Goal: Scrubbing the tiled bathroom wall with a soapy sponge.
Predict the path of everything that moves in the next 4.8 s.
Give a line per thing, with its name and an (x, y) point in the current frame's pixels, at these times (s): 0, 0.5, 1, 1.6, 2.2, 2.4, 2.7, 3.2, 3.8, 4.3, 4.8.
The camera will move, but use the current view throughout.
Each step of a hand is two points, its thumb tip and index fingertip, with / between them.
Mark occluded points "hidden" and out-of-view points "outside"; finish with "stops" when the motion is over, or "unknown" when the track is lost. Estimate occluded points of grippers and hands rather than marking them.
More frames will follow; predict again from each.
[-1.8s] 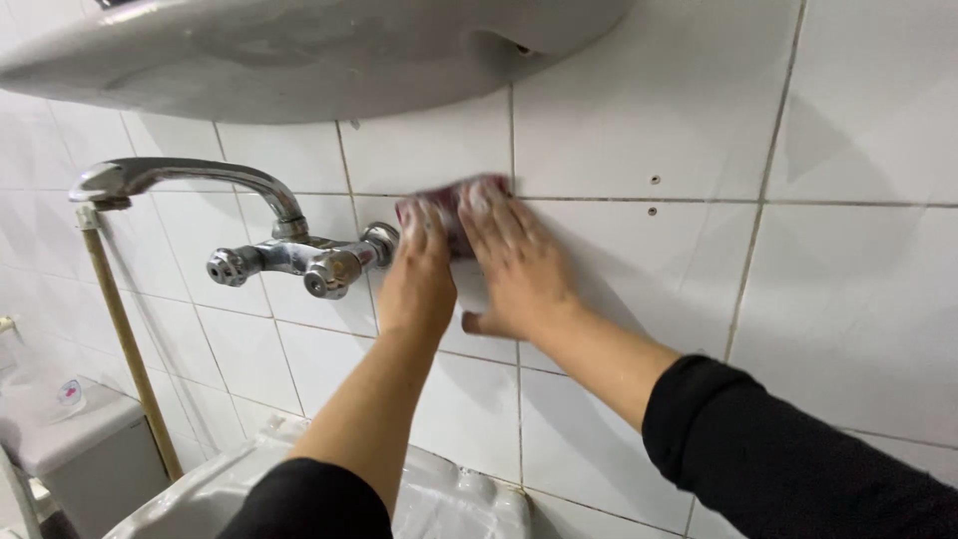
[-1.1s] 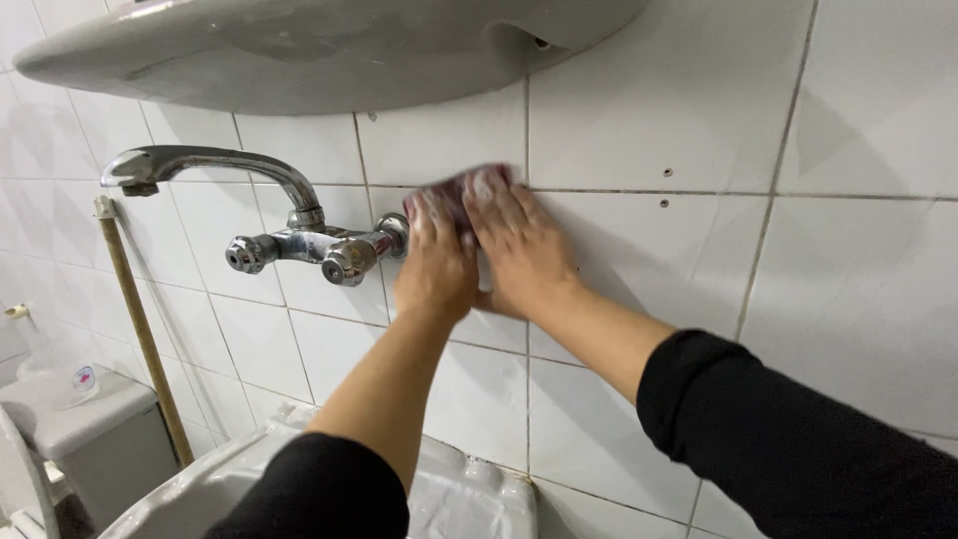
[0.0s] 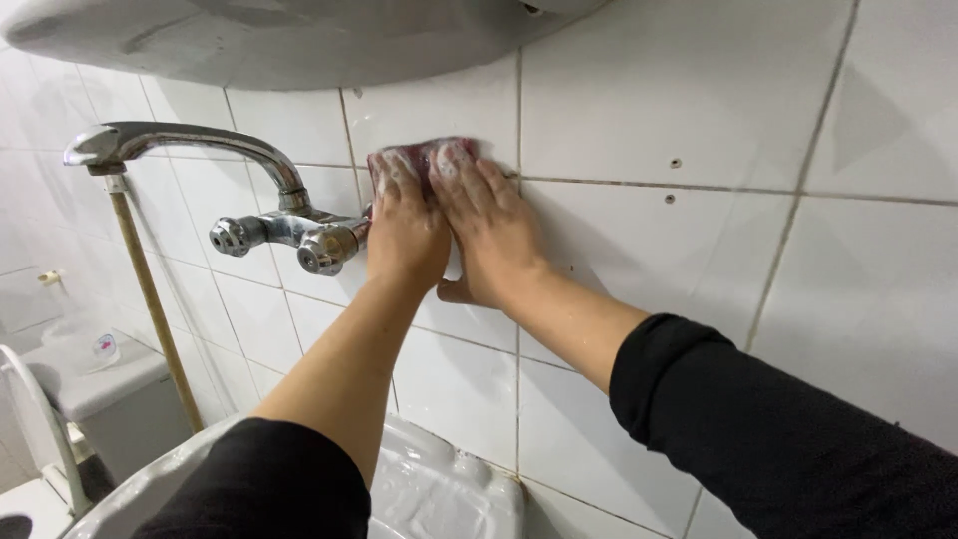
red soapy sponge: (424, 177) (447, 245) (457, 303) (445, 309) (485, 422) (514, 457) (526, 474) (529, 477) (523, 503) outside outside
left hand: (431, 198)/(389, 156) (457, 278)/(417, 235) (472, 335)/(430, 297) (451, 328)/(414, 298) (497, 442)/(459, 407) (528, 485)/(478, 441) (547, 511)/(493, 458) (544, 527)/(499, 472) outside/(494, 487) outside/(504, 523) outside
right hand: (436, 295)/(439, 174) (454, 355)/(462, 242) (477, 420)/(470, 303) (480, 435)/(458, 314) outside/(504, 423) outside/(537, 455) outside/(547, 476) outside/(545, 480) outside/(540, 501) outside outside

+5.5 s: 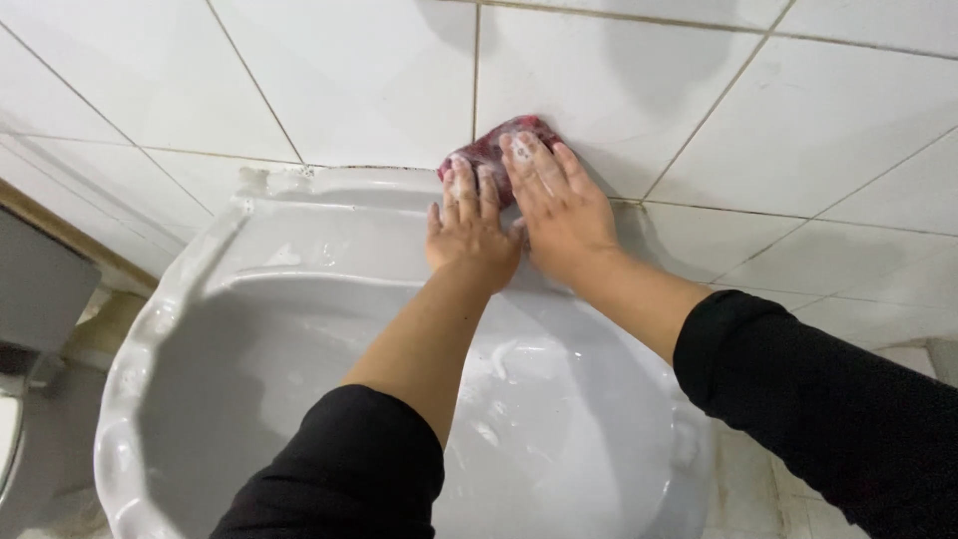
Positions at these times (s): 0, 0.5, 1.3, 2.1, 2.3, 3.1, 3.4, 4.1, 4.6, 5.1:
red soapy sponge: (501, 162) (460, 69) (470, 76) (422, 17) outside (500, 33) outside outside outside outside
left hand: (523, 223)/(487, 168) (483, 136)/(434, 75) (423, 137)/(441, 63) (411, 125)/(393, 26) (427, 67)/outside (458, 120)/(471, 26) (480, 87)/outside (502, 7)/outside (488, 44)/outside outside
right hand: (536, 221)/(512, 152) (500, 156)/(475, 55) (487, 181)/(489, 78) (422, 124)/(445, 10) (444, 76)/outside (495, 141)/(528, 31) (506, 93)/outside outside (522, 44)/outside outside

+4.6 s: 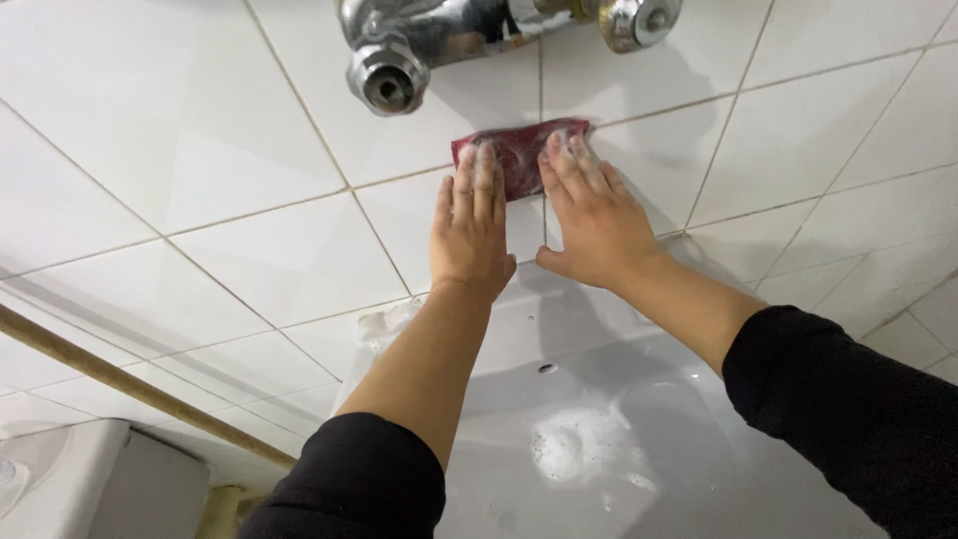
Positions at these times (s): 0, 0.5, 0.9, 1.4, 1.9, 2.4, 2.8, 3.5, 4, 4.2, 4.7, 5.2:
red soapy sponge: (521, 160) (496, 129) (492, 126) (498, 203) (480, 131) (474, 131) (487, 205) (477, 126) (528, 199) (542, 246) (551, 272) (500, 200)
left hand: (509, 259)/(496, 164) (511, 202)/(474, 123) (516, 202)/(468, 116) (511, 279)/(483, 196) (493, 180)/(456, 115) (484, 182)/(454, 123) (488, 257)/(471, 200) (502, 168)/(460, 109) (508, 244)/(506, 193) (513, 294)/(523, 243) (522, 330)/(522, 274) (507, 256)/(468, 197)
right hand: (543, 255)/(549, 156) (513, 207)/(517, 100) (519, 199)/(508, 101) (525, 280)/(515, 190) (513, 199)/(498, 105) (507, 211)/(491, 113) (518, 284)/(502, 193) (518, 195)/(505, 94) (539, 274)/(545, 183) (552, 321)/(558, 235) (554, 360)/(563, 268) (511, 275)/(518, 185)

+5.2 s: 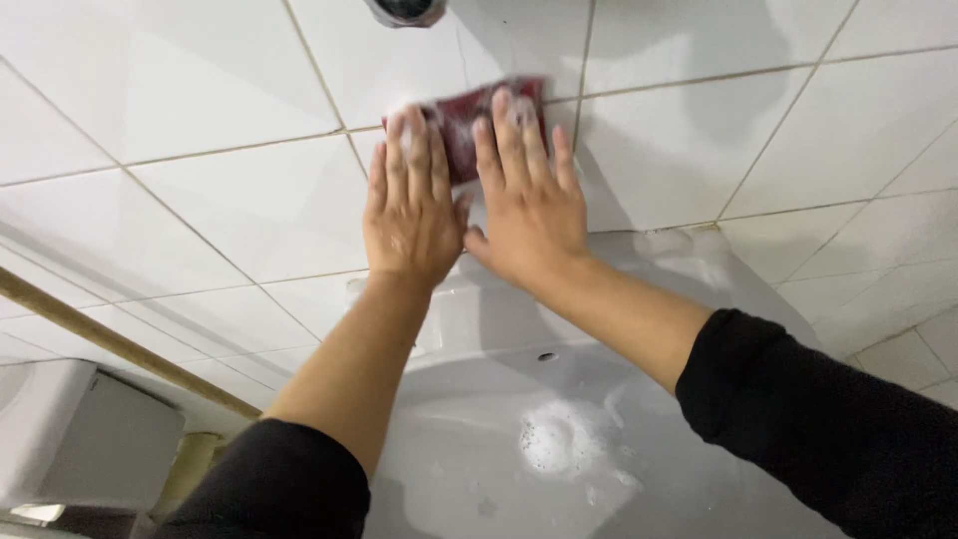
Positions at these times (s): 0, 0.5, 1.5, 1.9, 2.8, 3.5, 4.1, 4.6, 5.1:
red soapy sponge: (464, 135) (433, 100) (452, 141) (435, 66) (489, 206) (492, 222) (537, 295) (525, 328) (496, 366)
left hand: (469, 202)/(428, 127) (404, 150)/(408, 94) (461, 210)/(427, 137) (447, 134)/(408, 42) (486, 268)/(465, 197) (480, 239)/(411, 231) (525, 305)/(527, 285) (491, 374)/(505, 335) (483, 407)/(487, 385)
right hand: (470, 225)/(485, 118) (444, 200)/(421, 90) (457, 235)/(473, 132) (446, 157)/(458, 43) (516, 295)/(510, 203) (521, 249)/(558, 209) (502, 291)/(509, 278) (497, 320)/(508, 312) (462, 365)/(480, 336)

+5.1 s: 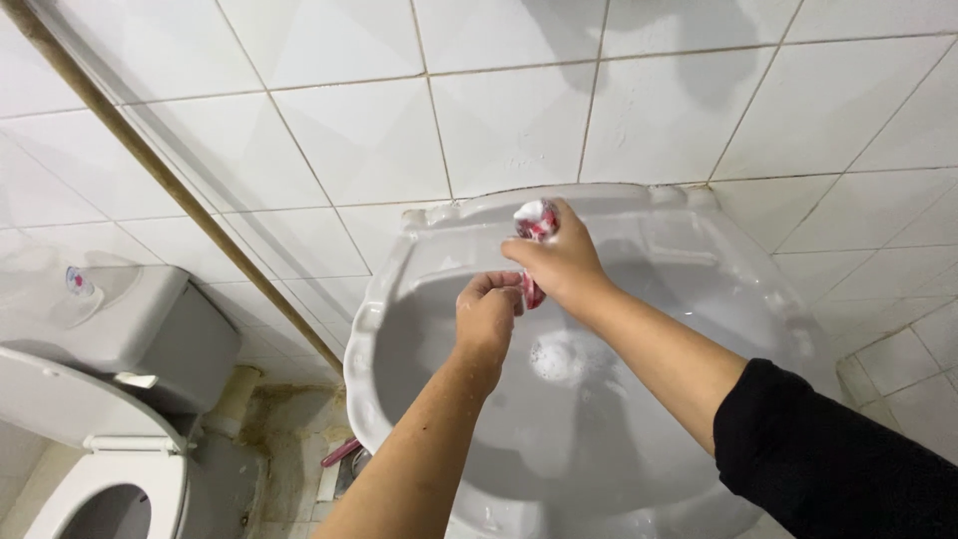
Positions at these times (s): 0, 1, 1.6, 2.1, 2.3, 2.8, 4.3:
red soapy sponge: (534, 252) (452, 296) (414, 254) (416, 268) (426, 278) (435, 289) (471, 3)
left hand: (515, 295)/(520, 283) (425, 272)/(427, 280) (379, 256)/(384, 245) (372, 278)/(391, 259) (369, 271)/(377, 241) (421, 274)/(426, 272) (457, 84)/(471, 3)
right hand: (510, 245)/(525, 229) (470, 284)/(472, 284) (438, 242)/(444, 246) (450, 260)/(449, 270) (450, 277)/(454, 278) (443, 279)/(453, 265) (427, 48)/outside

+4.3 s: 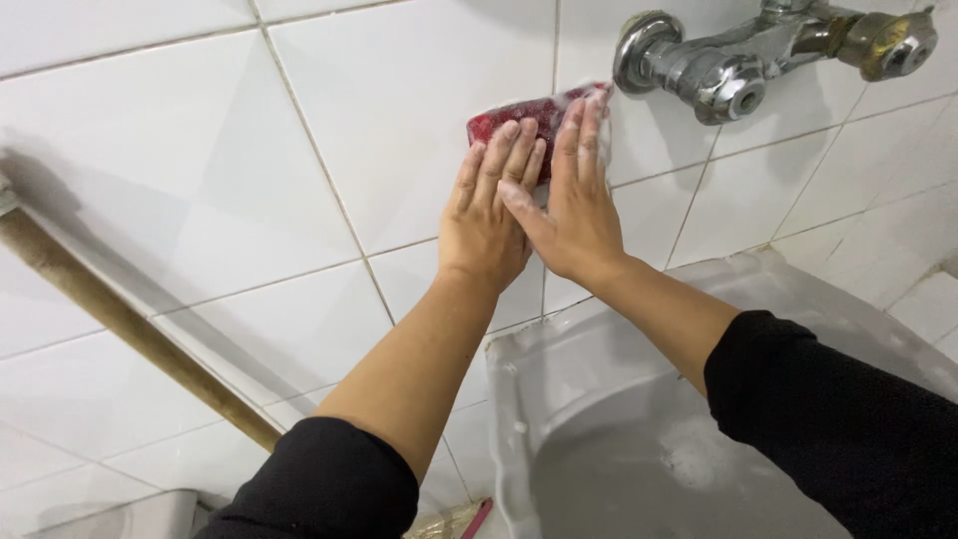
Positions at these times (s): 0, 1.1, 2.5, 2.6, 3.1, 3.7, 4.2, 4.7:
red soapy sponge: (540, 139) (554, 151) (566, 184) (545, 200) (535, 129) (609, 160) (548, 237) (555, 173)
left hand: (530, 211)/(538, 138) (545, 212)/(552, 151) (557, 242)/(566, 182) (537, 254)/(544, 195) (532, 176)/(533, 112) (600, 209)/(617, 161) (536, 283)/(556, 242) (550, 219)/(559, 171)
right hand: (506, 187)/(584, 102) (511, 201)/(587, 132) (526, 223)/(593, 171) (509, 242)/(570, 190) (495, 173)/(570, 111) (560, 200)/(614, 154) (514, 258)/(556, 237) (522, 205)/(577, 169)

